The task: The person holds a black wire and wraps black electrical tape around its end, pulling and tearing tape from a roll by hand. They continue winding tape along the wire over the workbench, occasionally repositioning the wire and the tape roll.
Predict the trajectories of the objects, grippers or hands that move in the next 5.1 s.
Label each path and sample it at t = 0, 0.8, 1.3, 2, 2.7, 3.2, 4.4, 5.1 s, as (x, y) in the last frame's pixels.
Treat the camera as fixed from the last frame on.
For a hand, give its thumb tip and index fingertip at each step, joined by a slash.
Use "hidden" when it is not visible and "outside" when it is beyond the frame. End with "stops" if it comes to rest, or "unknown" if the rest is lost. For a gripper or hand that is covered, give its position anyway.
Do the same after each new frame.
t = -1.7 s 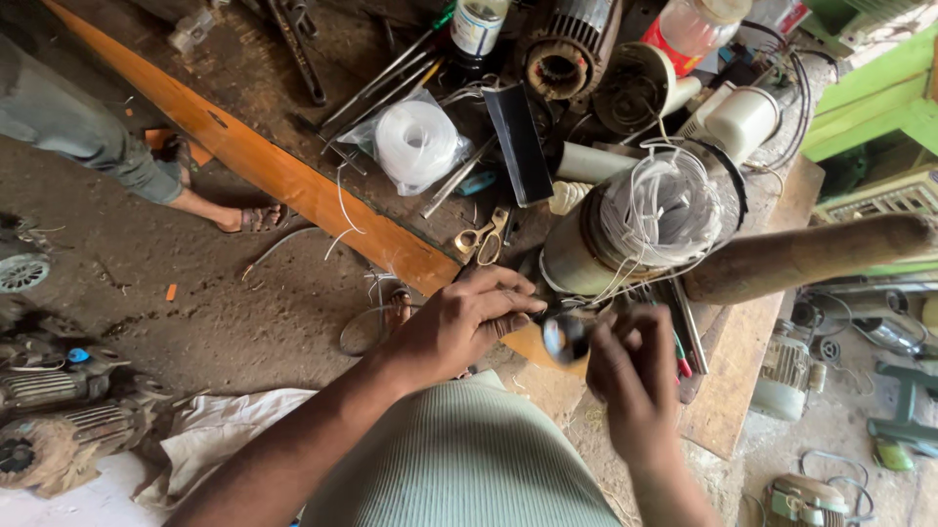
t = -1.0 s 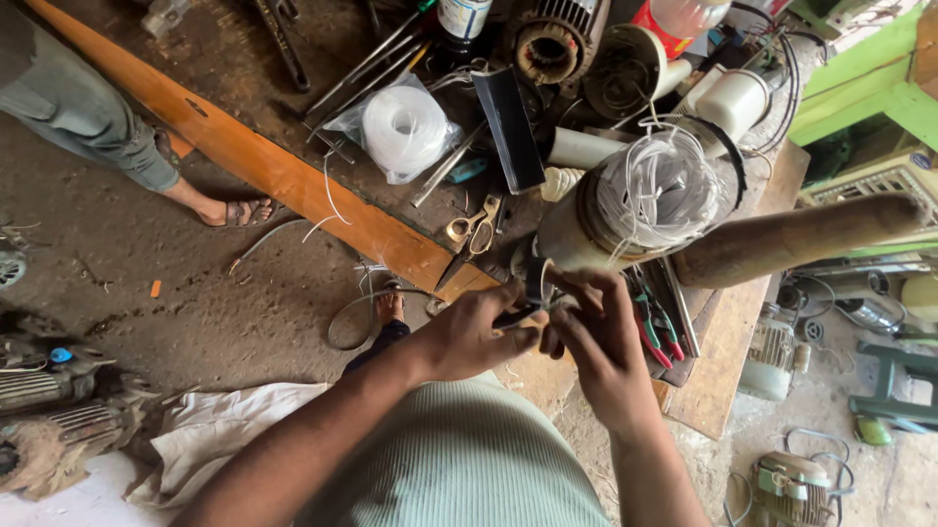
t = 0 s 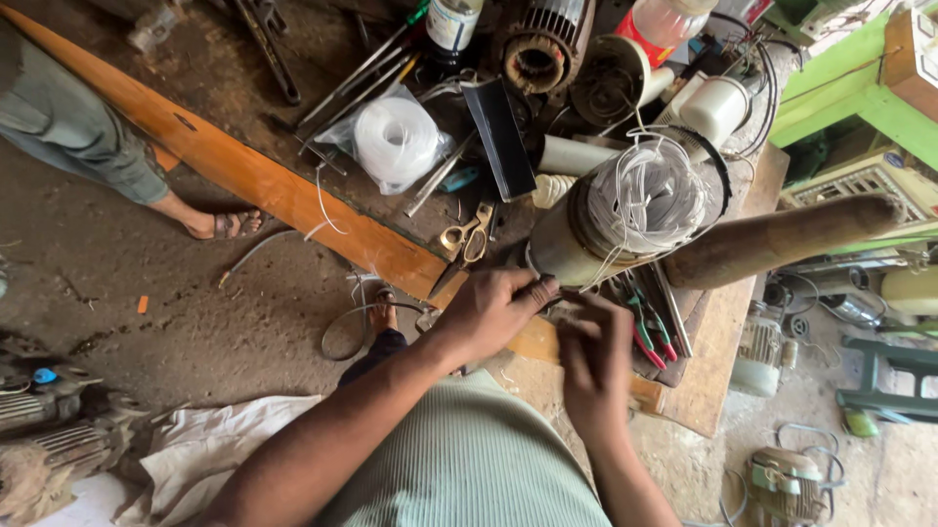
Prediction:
roll of black electrical tape: (525, 261) (543, 274) (548, 279) (547, 258) (555, 266) (561, 263) (561, 336) (576, 386)
left hand: (550, 289)/(537, 302) (540, 291)/(521, 295) (550, 307)/(530, 307) (552, 280)/(515, 297) (568, 283)/(530, 305) (560, 296)/(545, 296) (562, 286)/(555, 262) (565, 293)/(550, 284)
right hand: (569, 333)/(578, 304) (562, 328)/(579, 304) (598, 298)/(607, 273) (594, 311)/(603, 291) (598, 321)/(614, 304) (610, 303)/(615, 284) (563, 305)/(552, 285) (586, 395)/(579, 364)

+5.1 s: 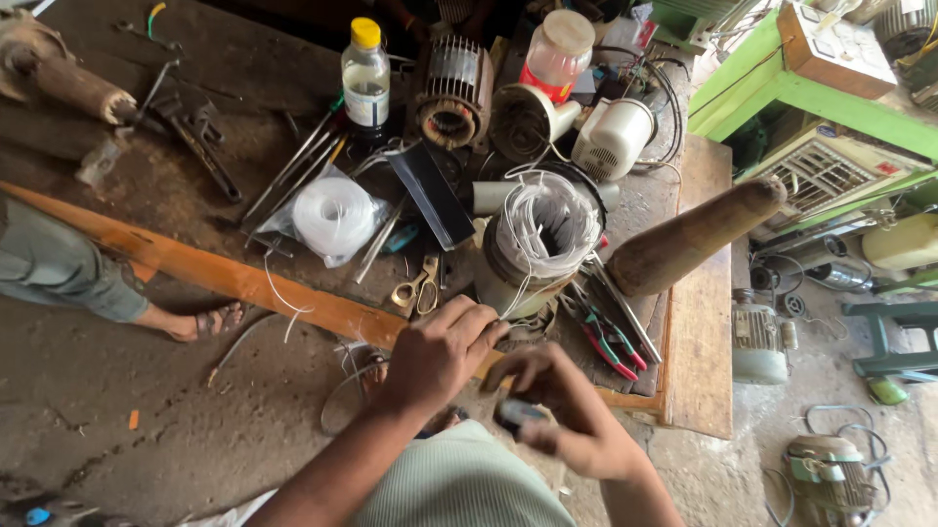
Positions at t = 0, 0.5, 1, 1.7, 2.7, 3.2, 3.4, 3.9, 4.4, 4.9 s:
roll of black electrical tape: (520, 417) (521, 386) (503, 408) (435, 427) (410, 396) (405, 414) (395, 379) (420, 434) (402, 393) (391, 373)
black wire: (491, 328) (485, 341) (473, 359) (417, 379) (436, 375) (427, 369) (438, 358) (430, 379) (446, 384) (421, 381)
left hand: (503, 327)/(489, 321) (507, 403)/(504, 371) (444, 330)/(448, 313) (357, 418)/(363, 385) (366, 410)/(369, 349) (375, 405)/(379, 381) (375, 412)/(362, 384) (374, 416)/(377, 378) (409, 387)/(399, 421) (390, 409)/(373, 405)
right hand: (528, 425)/(523, 394) (511, 413)/(518, 399) (503, 435)/(504, 432) (439, 450)/(436, 446) (413, 425)/(420, 413) (410, 473)/(414, 428) (397, 404)/(418, 369) (444, 433)/(453, 375) (437, 429)/(454, 405) (436, 414)/(439, 377)

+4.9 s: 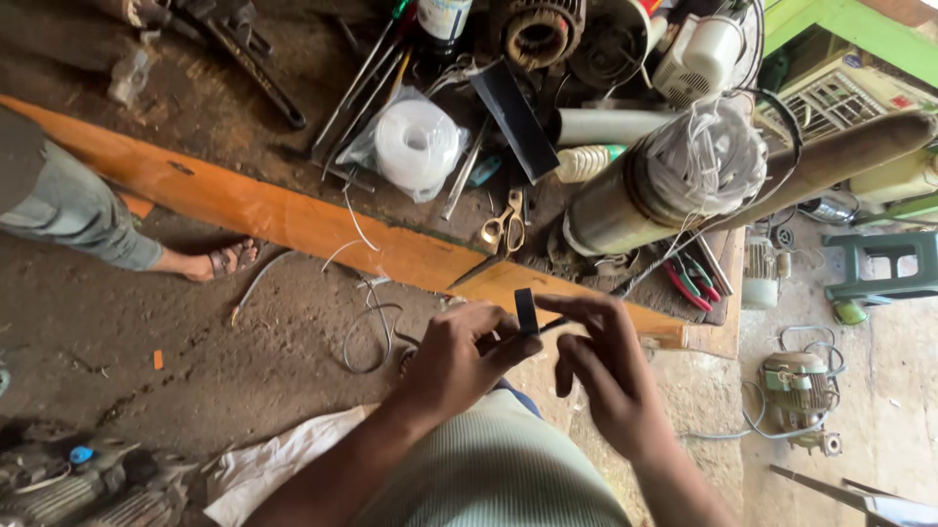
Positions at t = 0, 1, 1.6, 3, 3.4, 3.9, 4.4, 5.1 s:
roll of black electrical tape: (526, 312) (543, 304) (540, 280) (549, 308) (544, 312) (544, 280) (573, 347) (553, 331)
black wire: (564, 319) (591, 305) (587, 293) (585, 302) (581, 307) (581, 294) (586, 307) (549, 306)
left hand: (539, 347)/(510, 343) (549, 318)/(543, 326) (554, 306)/(521, 322) (551, 334)/(533, 317) (544, 306)/(530, 331) (555, 306)/(527, 315) (548, 333)/(554, 310) (520, 311)/(514, 311)
right hand: (574, 349)/(574, 314) (559, 346)/(571, 336) (596, 332)/(611, 310) (590, 331)/(595, 310) (566, 337)/(580, 326) (594, 331)/(603, 321) (589, 349)/(608, 325) (557, 343)/(577, 321)

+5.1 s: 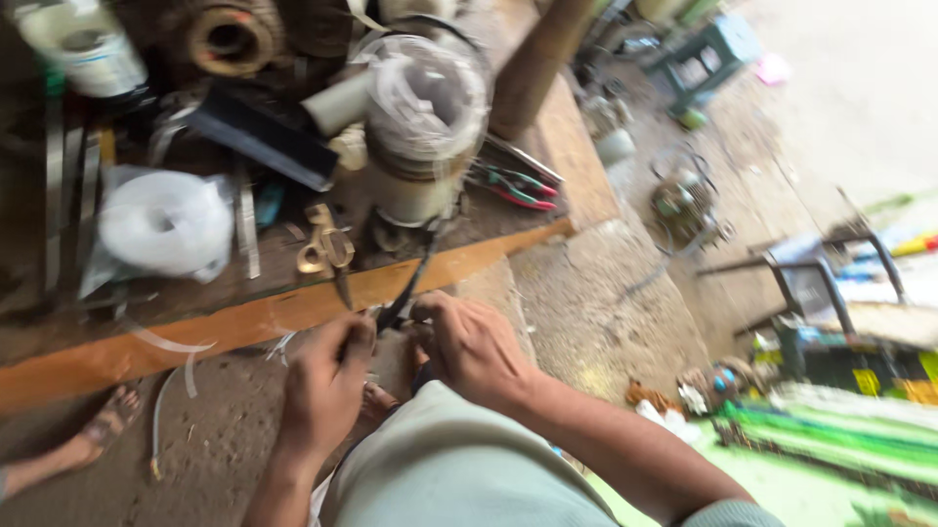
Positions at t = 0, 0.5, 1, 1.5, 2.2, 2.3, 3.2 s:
roll of black electrical tape: (407, 328) (331, 294) (378, 316) (399, 297) (415, 288) (446, 290) (447, 266)
black wire: (399, 303) (372, 288) (396, 291) (418, 272) (434, 251) (428, 259) (429, 243)
left hand: (369, 328)/(371, 326) (347, 310)/(348, 317) (372, 336)/(368, 309) (395, 274)/(404, 305) (411, 268)/(417, 303) (406, 274)/(407, 291) (423, 290)/(409, 270)
right hand: (419, 336)/(423, 307) (390, 328)/(399, 297) (413, 321)/(412, 290) (443, 301)/(444, 287) (449, 293)/(444, 270) (452, 289)/(450, 270) (467, 248)/(466, 228)

